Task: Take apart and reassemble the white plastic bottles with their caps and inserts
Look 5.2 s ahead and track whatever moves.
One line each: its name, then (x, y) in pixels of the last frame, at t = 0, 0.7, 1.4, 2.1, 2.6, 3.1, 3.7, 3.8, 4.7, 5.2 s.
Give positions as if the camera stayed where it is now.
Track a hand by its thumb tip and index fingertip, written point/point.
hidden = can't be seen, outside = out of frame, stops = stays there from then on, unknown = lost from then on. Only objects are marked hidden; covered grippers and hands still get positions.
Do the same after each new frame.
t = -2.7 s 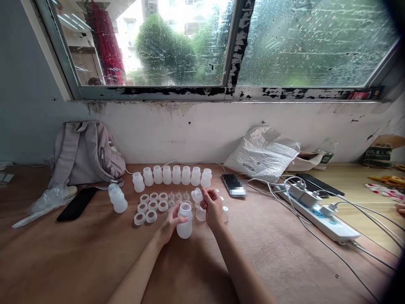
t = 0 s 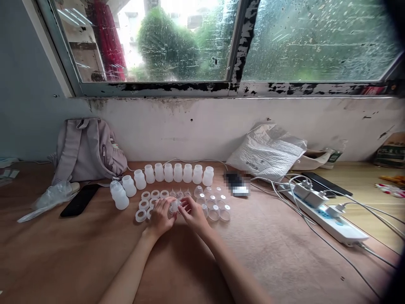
white plastic bottle: (121, 198) (121, 198) (121, 198) (121, 198) (121, 198) (119, 197) (187, 228) (186, 229) (187, 230) (188, 223)
white screw ring: (175, 206) (171, 214) (162, 215) stops
white screw ring: (116, 189) (116, 189) (116, 189) (116, 189) (116, 189) (115, 187) (192, 209) stops
clear bottle cap: (115, 185) (115, 185) (115, 185) (115, 185) (115, 185) (113, 182) (194, 200) (196, 200) (195, 201) (198, 200)
clear silicone nipple: (179, 204) (181, 211) (192, 204) (190, 207) (190, 208) (191, 209) hidden hidden hidden hidden
left hand: (174, 210)/(176, 200) (172, 218)/(174, 207) (166, 217)/(163, 208) (162, 212)/(159, 203) (158, 209)/(155, 201) (126, 196)/(109, 192) (192, 221)/(193, 219) (190, 219)/(196, 223) (191, 221)/(196, 226) (194, 231)/(191, 216)
right hand: (180, 206)/(179, 203) (186, 216)/(179, 211) (193, 203)/(190, 199) (195, 208)/(191, 207) (189, 205)/(189, 201) (192, 200)/(189, 197) (194, 194)/(190, 192) (191, 196)/(190, 198) (194, 194)/(195, 197) (201, 193)/(202, 193)

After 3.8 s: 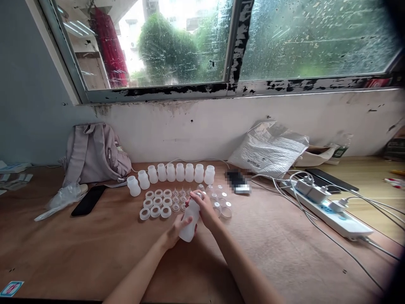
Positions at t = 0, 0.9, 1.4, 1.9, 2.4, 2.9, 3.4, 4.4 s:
white plastic bottle: (189, 225) (189, 226) (190, 220) (188, 216) (187, 217) (187, 217) (184, 223) (172, 219)
white screw ring: (194, 207) (194, 208) (196, 207) (193, 204) (191, 205) (191, 205) (186, 207) (179, 200)
clear bottle cap: (197, 198) (196, 199) (199, 198) (198, 197) (236, 188) (235, 196) (232, 202) (232, 202)
clear silicone nipple: hidden hidden hidden (197, 198) (193, 197) (194, 197) (188, 200) (182, 191)
left hand: (192, 216)/(198, 220) (193, 217)/(198, 223) (196, 227)/(193, 214) (194, 221)/(191, 215) (194, 220)/(189, 217) (195, 221)/(190, 217) (191, 218)/(190, 214) (169, 206)/(185, 216)
right hand: (192, 194)/(192, 196) (195, 192)/(197, 195) (202, 191)/(203, 191) (201, 189)/(197, 191) (231, 186)/(237, 181) (231, 189)/(231, 187) (182, 203)/(185, 201) (188, 197)/(185, 196)

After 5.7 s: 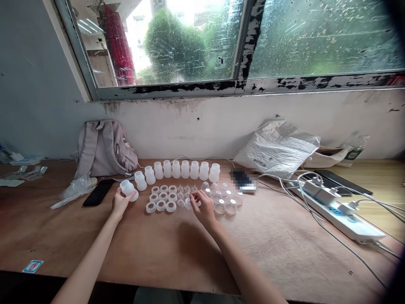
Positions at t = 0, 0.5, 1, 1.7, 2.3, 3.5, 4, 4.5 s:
white screw ring: (171, 206) (171, 206) (171, 206) (171, 206) (171, 206) (171, 206) (171, 206) (170, 195)
white screw ring: (189, 203) (188, 208) (185, 201) (180, 204) (150, 192) (145, 196) stops
clear silicone nipple: (192, 200) (190, 203) (190, 200) (184, 203) (183, 206) (182, 212) stops
left hand: (136, 191)/(129, 186) (136, 190)/(125, 184) (189, 205)/(188, 193) (180, 207)/(185, 198) (156, 192)/(155, 184) (161, 193)/(162, 191) (176, 209)/(174, 201) (173, 197)/(172, 189)
right hand: (192, 196)/(189, 199) (190, 198)/(188, 202) (193, 197)/(190, 197) (186, 206)/(185, 205) (188, 209)/(184, 204) (189, 207)/(185, 202) (189, 203)/(187, 196) (183, 202)/(182, 201)

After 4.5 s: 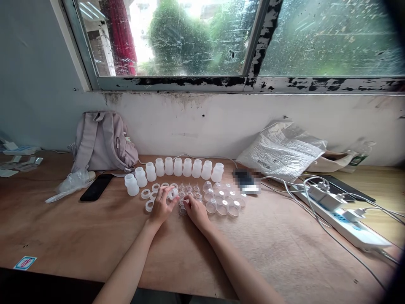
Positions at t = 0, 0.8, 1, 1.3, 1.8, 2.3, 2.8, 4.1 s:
white screw ring: (173, 194) (182, 199) stops
left hand: (176, 197)/(174, 187) (185, 205)/(183, 194) (186, 206)/(184, 196) (187, 208)/(186, 197) (184, 205)/(187, 195) (183, 201)/(184, 196) stops
right hand: (185, 202)/(183, 200) (190, 202)/(187, 199) (189, 204)/(188, 197) (190, 201)/(190, 195) (188, 199)/(185, 195) (188, 197)/(187, 196) (187, 199)/(186, 200) (187, 200)/(184, 194)

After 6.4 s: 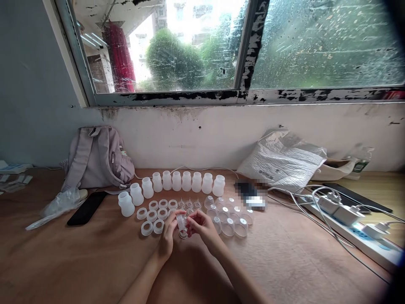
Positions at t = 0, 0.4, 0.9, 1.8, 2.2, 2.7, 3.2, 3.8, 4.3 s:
white plastic bottle: (126, 204) (126, 204) (126, 204) (179, 217) (179, 218) (179, 222) (182, 224) (189, 233) (182, 227)
white screw ring: (181, 223) (181, 222) (184, 218) (195, 210) (193, 212) (194, 217) (197, 217) (200, 221) (195, 218)
clear silicone nipple: (185, 222) (186, 220) (189, 216) (201, 209) (199, 211) (200, 215) stops
left hand: (175, 219)/(184, 215) (187, 225)/(185, 216) (133, 203)/(111, 196) (178, 224)/(177, 210) (179, 225)/(179, 211) (180, 229)/(180, 212) (187, 231)/(184, 217) (191, 238)/(191, 219) (185, 235)/(184, 217)
right hand: (189, 218)/(191, 221) (190, 217)/(192, 222) (193, 213)/(195, 218) (205, 207)/(203, 207) (203, 207)/(203, 212) (203, 208)/(207, 216) (197, 212)/(195, 209) (195, 213)/(195, 215) (194, 221)/(196, 210)

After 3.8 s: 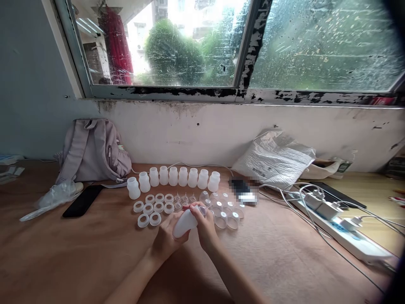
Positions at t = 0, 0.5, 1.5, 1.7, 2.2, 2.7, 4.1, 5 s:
white plastic bottle: (184, 225) (178, 220) (173, 212) (173, 212) (183, 226) (184, 227) (177, 220) (180, 231)
white screw ring: (196, 214) (191, 211) (183, 202) (183, 203) (197, 221) (198, 223) (192, 213) (194, 232)
clear bottle cap: hidden hidden (199, 223) (197, 221) (210, 213) (209, 213) (200, 211) (202, 233)
clear silicone nipple: (197, 207) (196, 208) (189, 199) (188, 200) (203, 219) (204, 221) (197, 211) (200, 232)
left hand: (186, 229)/(187, 212) (180, 226)/(180, 210) (176, 218)/(172, 204) (176, 217)/(173, 203) (184, 235)/(185, 216) (185, 236)/(186, 218) (180, 224)/(180, 213) (173, 219)/(178, 226)
right hand: (191, 206)/(191, 208) (190, 214)/(192, 203) (197, 211)/(197, 212) (193, 214)/(193, 217) (217, 202)/(211, 207) (216, 204)/(212, 211) (207, 206)/(200, 201) (194, 213)/(192, 222)

